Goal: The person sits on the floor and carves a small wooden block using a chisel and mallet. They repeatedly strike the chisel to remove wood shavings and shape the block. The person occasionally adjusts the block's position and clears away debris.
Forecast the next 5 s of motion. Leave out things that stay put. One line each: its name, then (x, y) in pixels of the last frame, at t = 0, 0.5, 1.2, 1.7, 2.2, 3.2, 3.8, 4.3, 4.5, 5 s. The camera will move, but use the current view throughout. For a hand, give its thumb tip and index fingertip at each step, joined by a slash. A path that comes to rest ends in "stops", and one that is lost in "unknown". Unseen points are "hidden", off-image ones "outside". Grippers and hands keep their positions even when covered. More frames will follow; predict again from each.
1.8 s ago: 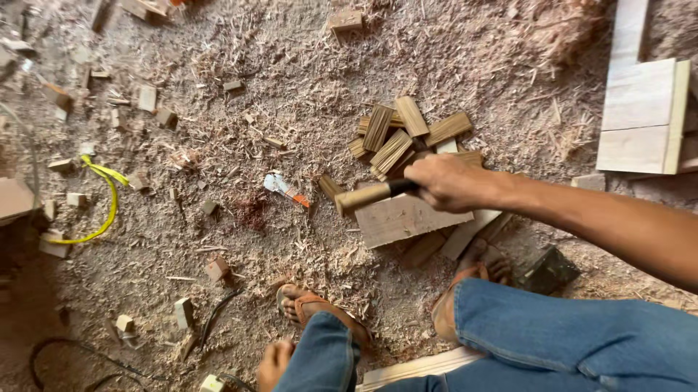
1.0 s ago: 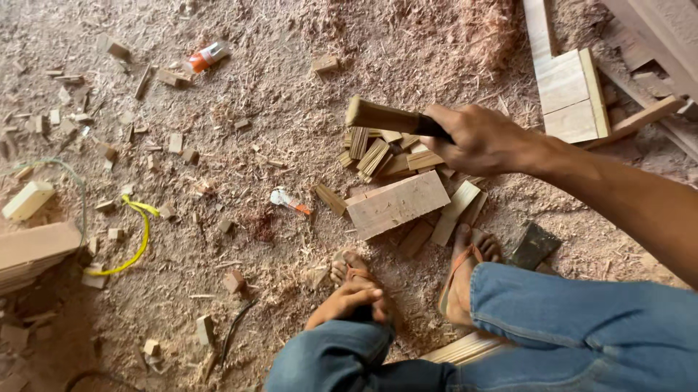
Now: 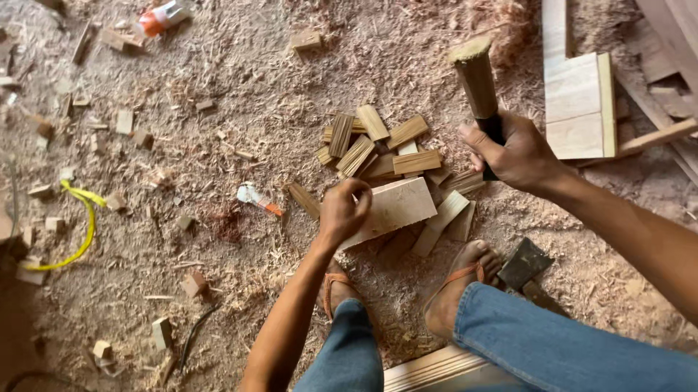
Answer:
wooden-handled chisel: (486, 114) (477, 135) (501, 177) (489, 170) (482, 175) (478, 193) (452, 215) (441, 225) (448, 235) (402, 212)
small brown wooden workpiece: (354, 155) (377, 145) (347, 179) (334, 195) (353, 205) (348, 207) (373, 200) (374, 204) hidden hidden
left hand: (367, 194)/(368, 190) (371, 171)/(361, 148) (349, 200)/(353, 190) (349, 211)/(348, 203) (359, 223)/(358, 210) (393, 231)/(366, 196) (401, 229)/(396, 198) (407, 231)/(404, 199) (407, 229)/(407, 205) (397, 223)/(405, 204)
right hand: (465, 131)/(477, 149) (451, 136)/(454, 152) (478, 165)/(479, 182) (467, 158)/(472, 175) (454, 165)/(460, 183) (470, 173)/(480, 190) (432, 204)/(444, 214) (419, 211)/(429, 223) (418, 214)/(429, 227) (414, 230)/(423, 239)

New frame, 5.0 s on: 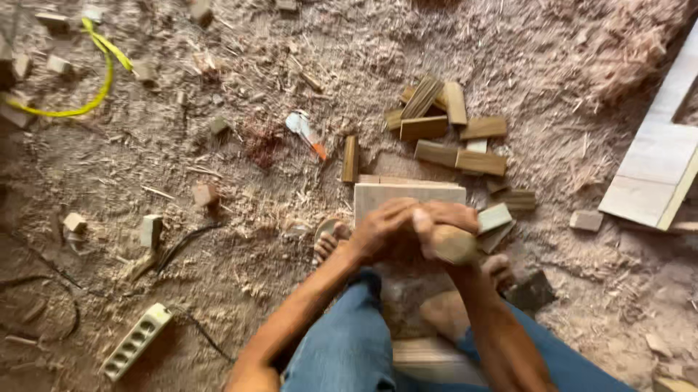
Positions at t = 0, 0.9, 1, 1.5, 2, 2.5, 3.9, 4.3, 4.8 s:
wooden-handled chisel: (445, 238) (486, 259) (481, 257) (482, 267) (476, 296) (463, 280) (481, 222) (509, 262) (494, 256)
small brown wooden workpiece: hidden (407, 232) (411, 233) (410, 241) hidden hidden (377, 232) (407, 231) (407, 236)
left hand: (414, 237)/(429, 222) (410, 244)/(413, 209) (411, 243)/(418, 215) (411, 243)/(423, 226) (416, 242)/(424, 228) (412, 240)/(422, 220) (392, 234)/(388, 215) (416, 241)/(412, 219) (416, 245)/(418, 220)
right hand: (456, 261)/(460, 272) (464, 240)/(471, 255) (458, 240)/(464, 256) (457, 244)/(462, 260) (431, 266)/(441, 275) (426, 265)/(435, 278) (464, 207)/(470, 221) (509, 257)/(512, 268) (483, 246)/(490, 259)

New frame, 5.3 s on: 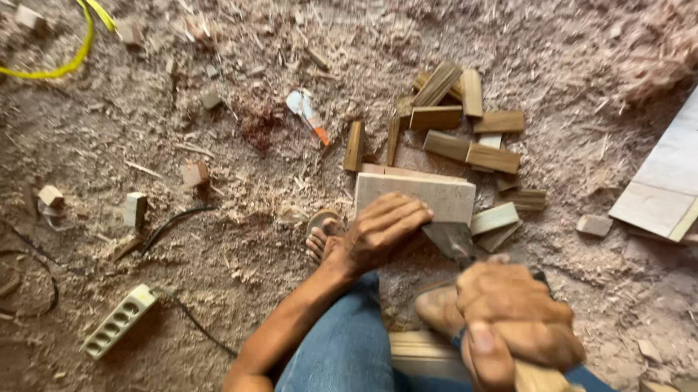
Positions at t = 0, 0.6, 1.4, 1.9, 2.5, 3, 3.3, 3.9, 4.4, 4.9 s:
wooden-handled chisel: (502, 316) (465, 266) (510, 260) (516, 256) (530, 263) (505, 254) (500, 252) (484, 236) (494, 280) (488, 305)
small brown wooden workpiece: hidden hidden (394, 216) (368, 213) (390, 204) (405, 208) (408, 209) (407, 213) hidden hidden
left hand: (417, 230)/(422, 215) (417, 236)/(421, 213) (406, 222)/(404, 204) (362, 224)/(360, 209) (400, 213)/(397, 186) (414, 222)/(413, 187) (414, 223)/(414, 187) (411, 221)/(416, 202) (416, 219)/(420, 203) (413, 212)/(421, 197)
right hand: (464, 263)/(468, 276) (443, 249)/(448, 265) (501, 243)/(508, 257) (507, 236)/(514, 249) (523, 246)/(531, 259) (493, 234)/(504, 249) (485, 233)/(496, 246) (456, 223)/(462, 242) (444, 268)/(460, 281) (427, 281)/(441, 290)

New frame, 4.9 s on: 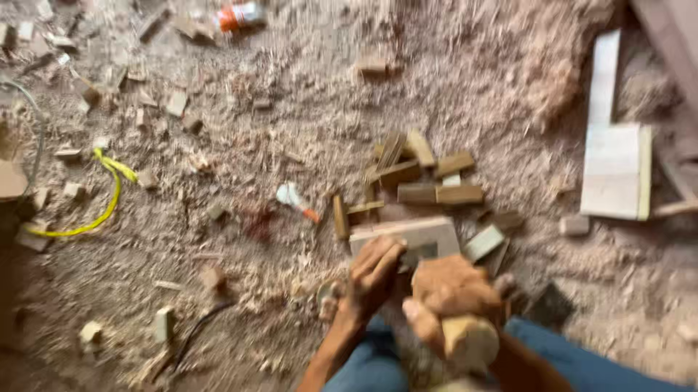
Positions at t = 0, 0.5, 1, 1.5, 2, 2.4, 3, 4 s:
wooden-handled chisel: (449, 305) (411, 236) (443, 223) (422, 263) (415, 269) (417, 266) (431, 278) (451, 261)
small brown wooden workpiece: hidden hidden (347, 218) (361, 250) (359, 250) (363, 286) (371, 328) (379, 270)
left hand: (397, 253)/(398, 238) (386, 257)/(382, 238) (344, 224)/(343, 218) (339, 237)/(344, 240) (340, 239)/(345, 241) (340, 279)/(352, 279) (381, 330)/(379, 311) (376, 276)/(365, 273)
right hand: (396, 299)/(410, 304) (382, 245)/(396, 251) (425, 216)/(432, 227) (398, 249)/(408, 255) (392, 259)/(403, 267) (395, 258)/(406, 264) (402, 267)/(415, 273) (431, 245)/(439, 256)

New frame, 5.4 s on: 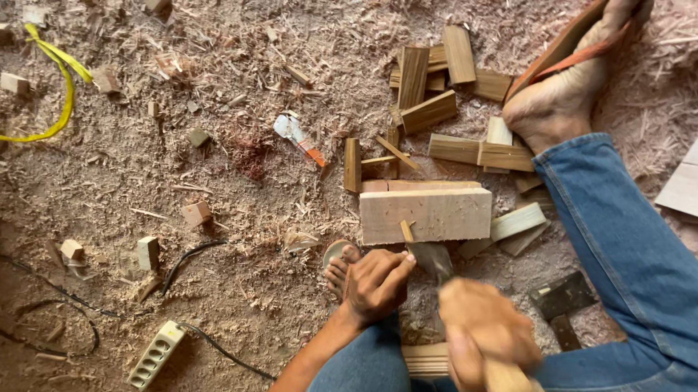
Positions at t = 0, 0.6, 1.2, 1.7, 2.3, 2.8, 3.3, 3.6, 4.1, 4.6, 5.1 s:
wooden-handled chisel: (478, 329) (448, 271) (474, 243) (462, 291) (463, 339) (440, 256) (449, 307) (444, 311) (449, 272) (429, 271) (448, 314)
small brown wooden workpiece: (408, 235) (402, 231) (401, 247) (400, 250) (397, 246) (398, 247) (401, 249) (402, 251) (398, 255) (400, 243) (399, 245)
right hand: (451, 327)/(459, 338) (449, 280)/(451, 290) (450, 237)/(454, 245) (455, 302)/(458, 302) (439, 304)/(441, 317) (428, 254)/(427, 255) (438, 319)/(445, 331) (422, 300)/(428, 312) (441, 240)/(446, 246) (417, 261)/(420, 272) (437, 326)/(444, 335)

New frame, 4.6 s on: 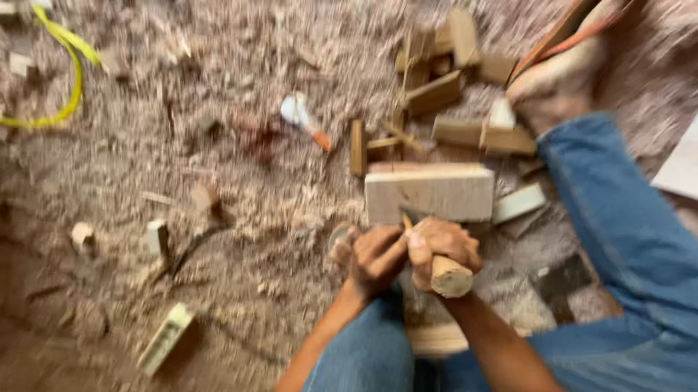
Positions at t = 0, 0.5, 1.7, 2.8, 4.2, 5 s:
wooden-handled chisel: (436, 253) (456, 289) (449, 284) (457, 254) (504, 262) (470, 302)
small brown wooden workpiece: (408, 224) (408, 225) (411, 229) (328, 208) (289, 176) (289, 176)
thin wooden stick: (383, 143) (383, 143) (383, 143) (383, 143) (406, 224) (419, 222)
left hand: (410, 254)/(412, 242) (406, 248)/(405, 243) (408, 254)/(410, 248) (332, 201)/(343, 193) (393, 228)/(390, 218) (414, 249)/(411, 245)
right hand: (425, 243)/(428, 254) (445, 301)/(452, 310) (426, 277)/(432, 281) (441, 239)/(450, 247) (488, 242)/(498, 250) (459, 312)/(466, 323)

